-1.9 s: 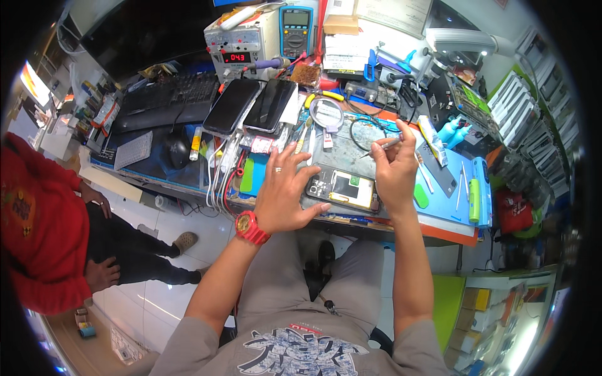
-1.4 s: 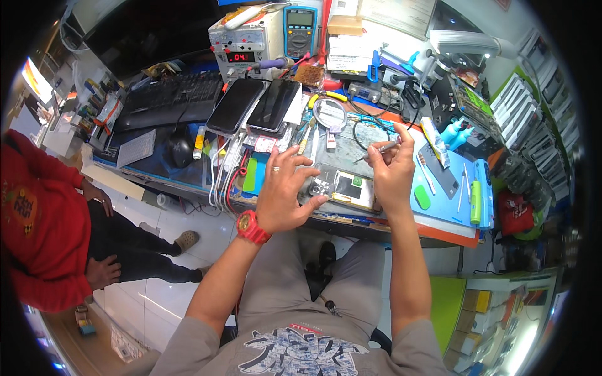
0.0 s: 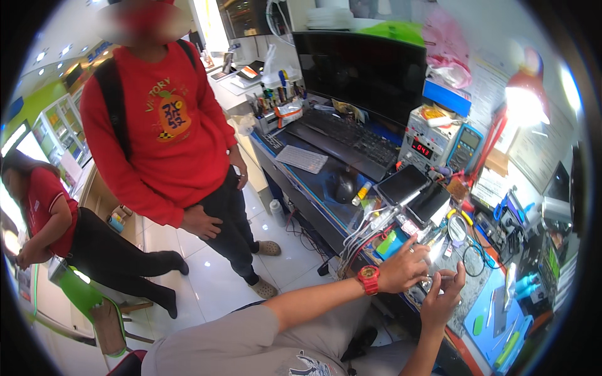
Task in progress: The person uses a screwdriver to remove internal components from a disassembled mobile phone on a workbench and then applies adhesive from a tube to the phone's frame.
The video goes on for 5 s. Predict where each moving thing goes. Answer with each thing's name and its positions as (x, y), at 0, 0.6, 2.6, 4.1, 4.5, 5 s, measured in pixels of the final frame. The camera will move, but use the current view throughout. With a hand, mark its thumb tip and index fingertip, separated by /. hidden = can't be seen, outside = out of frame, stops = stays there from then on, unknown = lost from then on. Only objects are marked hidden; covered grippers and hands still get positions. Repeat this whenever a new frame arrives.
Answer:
silver precision screwdriver: (438, 278) (453, 280) (453, 285) (436, 276) (484, 282) (484, 269)
right hand: (439, 277)/(461, 261) (445, 278)/(471, 263) (446, 276)/(465, 273) (430, 279)/(449, 255) (477, 279)/(499, 266) (475, 268)/(495, 254)

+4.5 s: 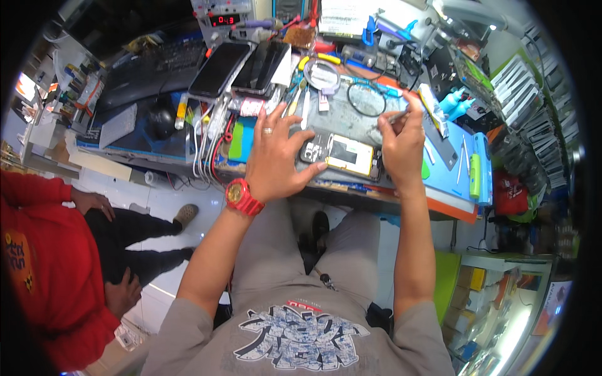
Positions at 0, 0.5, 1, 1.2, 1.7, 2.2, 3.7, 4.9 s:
silver precision screwdriver: (395, 119) (386, 104) (359, 130) (352, 131) (355, 132) (355, 134) hidden (382, 111)
right hand: (383, 118)/(404, 93) (372, 108)/(391, 82) (347, 130)/(370, 108) (340, 132)/(363, 109) (342, 133)/(363, 110) (340, 137)/(363, 111) (312, 142)/(317, 106) (369, 107)/(391, 85)

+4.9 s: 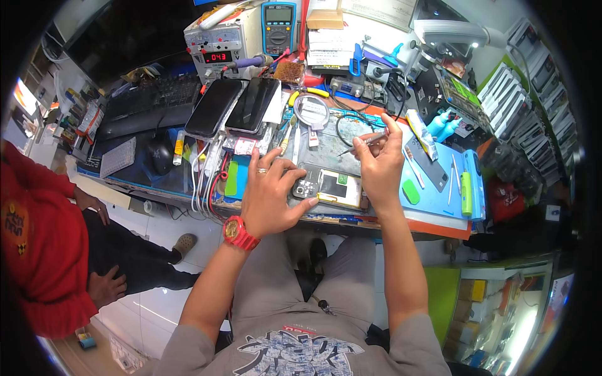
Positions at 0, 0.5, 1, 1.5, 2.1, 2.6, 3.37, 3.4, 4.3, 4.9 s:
silver precision screwdriver: (369, 142) (338, 147) (339, 148) hidden hidden hidden (370, 140) (369, 141) (335, 168) (335, 167)
right hand: (356, 139)/(377, 115) (329, 142)/(350, 128) (329, 143)/(349, 129) (299, 150)/(305, 116) (284, 156)/(292, 116) (287, 158)/(301, 112) (360, 143)/(379, 117) (360, 143)/(379, 118) (322, 171)/(344, 144) (322, 171)/(343, 145)

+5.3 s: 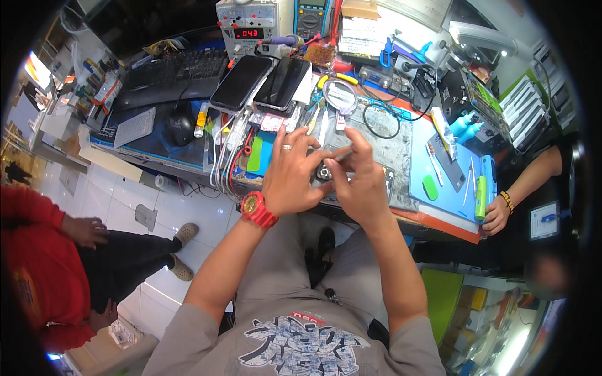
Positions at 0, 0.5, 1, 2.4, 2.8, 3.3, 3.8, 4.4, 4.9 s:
silver precision screwdriver: (340, 156) hidden hidden (395, 129) (369, 138) (365, 139) hidden hidden (391, 127)
left hand: (332, 182)/(330, 154) (329, 179)/(328, 157) (332, 180)/(330, 156) (335, 185)/(322, 146) (335, 186)/(323, 149) (336, 185)/(324, 150) (335, 185)/(324, 160) stops
right hand: (336, 160)/(353, 125) (328, 158)/(332, 120) (327, 155)/(335, 121) (383, 130)/(407, 108) (356, 136)/(380, 116) (352, 137)/(376, 118) (330, 144)/(334, 108) (327, 137)/(338, 102) (372, 132)/(393, 104)

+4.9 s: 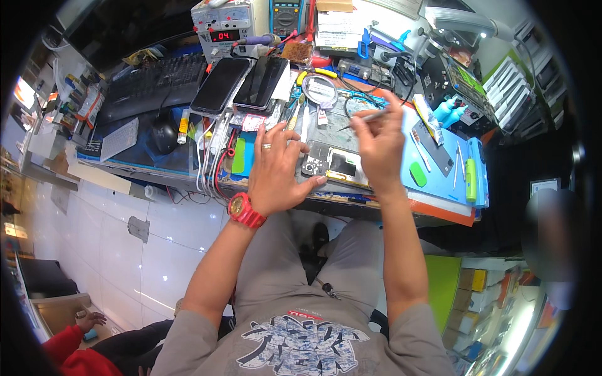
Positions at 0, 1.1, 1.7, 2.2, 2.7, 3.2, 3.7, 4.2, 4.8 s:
silver precision screwdriver: (371, 117) (343, 136) (344, 137) (346, 139) (343, 139) (336, 141) (333, 142) hidden hidden
left hand: (320, 181)/(305, 151) (307, 164)/(303, 154) (307, 162)/(302, 159) (306, 162)/(302, 158) (306, 161)/(303, 157) (305, 163)/(303, 157) (314, 176)/(312, 150) (315, 175)/(310, 149) (307, 175)/(306, 148)
right hand: (352, 123)/(371, 93) (328, 133)/(353, 113) (328, 137)/(358, 110) (329, 140)/(361, 108) (324, 144)/(354, 110) (320, 148)/(347, 111) (322, 148)/(342, 111) (317, 148)/(329, 112) (306, 144)/(310, 107)

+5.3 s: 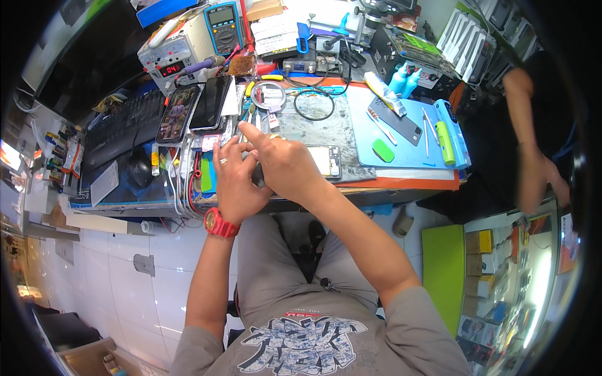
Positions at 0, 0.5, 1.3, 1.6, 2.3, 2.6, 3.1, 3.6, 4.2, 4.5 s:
silver adhesive tube: (385, 94) (385, 94) (378, 88) (400, 93) (315, 250) (321, 252) (337, 243) (346, 237) (313, 117) (298, 101)
small black tube cap: hidden hidden hidden hidden hidden (281, 241) (289, 250) (296, 257) hidden hidden
left hand: (274, 178)/(265, 155) (268, 171)/(256, 159) (262, 264)/(263, 270) (266, 260)/(267, 262) (316, 258)/(319, 241) (308, 257)/(307, 236) (292, 251)/(299, 240) (292, 260)/(295, 257) (282, 248)/(275, 251) (287, 250)/(279, 252)
right hand: (259, 156)/(249, 120) (344, 122)/(356, 103) (384, 105)/(394, 98) (397, 114)/(408, 106) (326, 271)/(328, 260) (336, 268)/(337, 255) (359, 244)/(349, 238) (347, 231)/(338, 227) (302, 111)/(301, 109) (300, 77)/(282, 85)

